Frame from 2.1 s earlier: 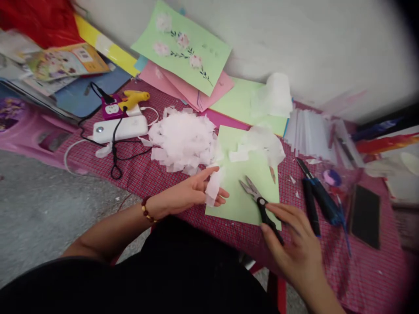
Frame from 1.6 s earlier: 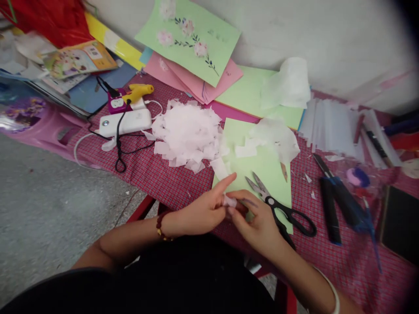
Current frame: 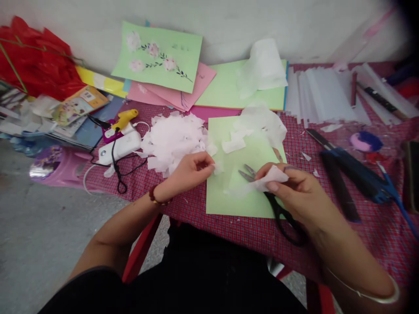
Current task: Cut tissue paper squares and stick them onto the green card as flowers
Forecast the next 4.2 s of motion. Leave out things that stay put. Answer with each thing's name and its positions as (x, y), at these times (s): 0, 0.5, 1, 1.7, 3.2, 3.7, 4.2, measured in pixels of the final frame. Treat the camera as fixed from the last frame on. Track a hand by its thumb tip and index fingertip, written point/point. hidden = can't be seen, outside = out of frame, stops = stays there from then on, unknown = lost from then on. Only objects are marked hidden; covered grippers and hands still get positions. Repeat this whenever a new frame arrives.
white tissue paper strip: (267, 180) (239, 165) (241, 163) (244, 180) (226, 180) (164, 174) (158, 164)
left hand: (214, 168)/(214, 171) (246, 161)/(244, 153) (247, 161)/(242, 146) (251, 179)/(244, 180) (222, 198)/(218, 206) (167, 168)/(180, 171) (161, 155)/(173, 149)
right hand: (265, 182)/(263, 183) (254, 146)/(258, 161) (245, 161)/(242, 175) (250, 166)/(256, 185) (260, 187)/(253, 179) (292, 218)/(288, 196) unknown

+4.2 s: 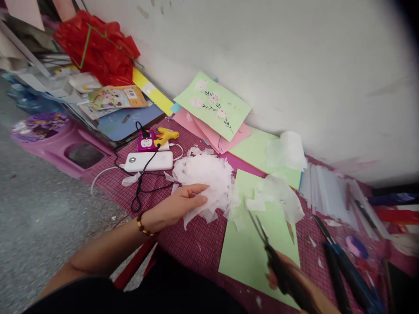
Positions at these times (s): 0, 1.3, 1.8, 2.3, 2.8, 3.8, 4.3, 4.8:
black-handled scissors: hidden (233, 215) (226, 213) (225, 210) (225, 215) (241, 223) (300, 294) (345, 306)
white tissue paper strip: (200, 205) (200, 186) (208, 192) (206, 192) hidden hidden hidden hidden
left hand: (211, 201)/(215, 194) (201, 189)/(194, 192) (208, 195)/(202, 200) (205, 199)/(206, 194) (202, 184)/(205, 166) (203, 190)/(211, 176) (253, 198)/(254, 197) (260, 198)/(263, 196)

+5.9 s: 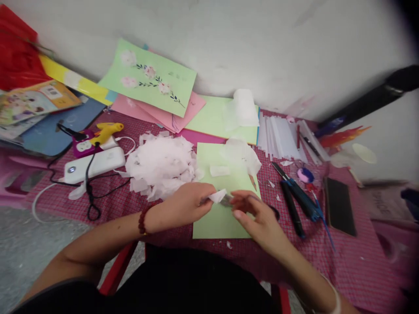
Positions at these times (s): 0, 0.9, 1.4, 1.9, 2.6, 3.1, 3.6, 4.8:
black-handled scissors: (247, 203) (247, 203) (247, 203) (247, 203) (243, 212) (220, 211) (183, 209) (241, 222)
white tissue paper strip: (218, 196) (205, 189) (207, 193) (210, 202) (172, 181) (168, 181) (157, 177) (174, 180)
left hand: (210, 200)/(209, 205) (191, 202)/(201, 181) (202, 190)/(199, 195) (209, 193)/(205, 200) (171, 182)/(170, 183) (166, 180)/(168, 180) (158, 176)/(159, 175) (172, 178)/(175, 172)
right hand: (234, 210)/(232, 199) (206, 191)/(212, 194) (217, 201)/(217, 191) (218, 201)/(220, 202) (260, 227)/(254, 209) unknown

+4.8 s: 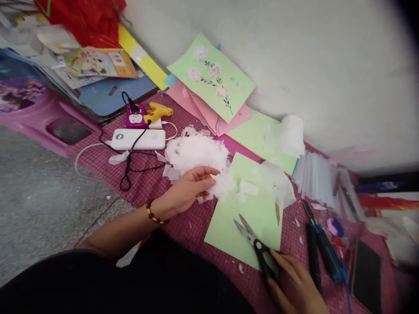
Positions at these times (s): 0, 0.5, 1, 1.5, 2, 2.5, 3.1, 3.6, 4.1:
black-handled scissors: (260, 249) (269, 258) stops
white tissue paper strip: (217, 184) (222, 201) (223, 199) (227, 206) (245, 189) hidden hidden hidden hidden
left hand: (218, 182)/(218, 176) (224, 200)/(225, 190) (226, 205)/(226, 188) (224, 213)/(227, 191) (193, 152)/(200, 152) (199, 185)/(198, 185) (203, 188)/(201, 185) (214, 177)/(212, 180) (224, 177)/(223, 176)
right hand: (274, 274)/(272, 252) (224, 211)/(220, 208) (223, 208)/(223, 195) (231, 203)/(229, 208) (251, 189)/(251, 190) (238, 195)/(235, 188) (228, 194)/(223, 189) (229, 194)/(227, 186) (236, 190)/(235, 193)

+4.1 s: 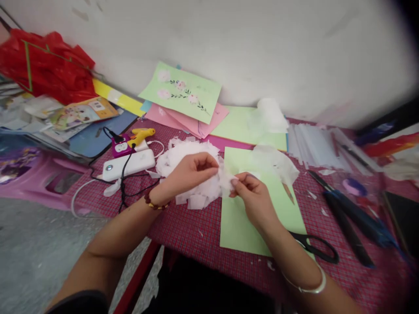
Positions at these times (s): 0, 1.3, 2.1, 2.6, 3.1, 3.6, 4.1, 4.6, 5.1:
left hand: (213, 170)/(214, 170) (193, 154)/(195, 158) (194, 156)/(193, 162) (210, 170)/(210, 177) (211, 177)/(208, 180) (205, 168)/(202, 170) (210, 182)/(215, 182) (208, 177)/(202, 184) (189, 152)/(188, 159)
right hand: (231, 180)/(233, 184) (226, 189)/(221, 187) (211, 171)/(215, 175) (219, 169)/(216, 176) (210, 176)/(216, 178) (217, 171)/(219, 176) (220, 171)/(223, 179) (212, 176)/(219, 181) (221, 176)/(219, 172)

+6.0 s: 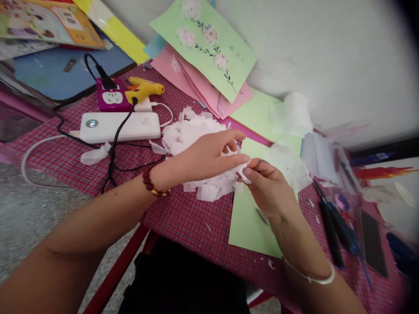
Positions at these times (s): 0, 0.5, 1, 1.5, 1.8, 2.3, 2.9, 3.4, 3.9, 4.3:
folded white tissue paper strip: (261, 176) (261, 176) (261, 176) (261, 176) (261, 176) hidden hidden (261, 175) (258, 177) (242, 176)
small white tissue square: hidden hidden (207, 193) (207, 193) (209, 192) (242, 168) hidden hidden hidden hidden
left hand: (239, 157)/(245, 148) (234, 153)/(236, 149) (243, 148)/(239, 154) (229, 141)/(227, 148) (231, 138)/(227, 148) (238, 164)/(227, 172) (224, 143)/(212, 148) (229, 146)/(231, 137) (254, 164)/(240, 176) (251, 188)/(248, 161)
right hand: (242, 169)/(245, 168) (241, 173)/(240, 164) (241, 170)/(242, 166) (217, 192)/(212, 185) (217, 188)/(218, 193) (243, 169)/(244, 170) (255, 177)/(255, 177) (267, 181)/(263, 178) (257, 180)/(259, 188) (250, 183)/(257, 195)

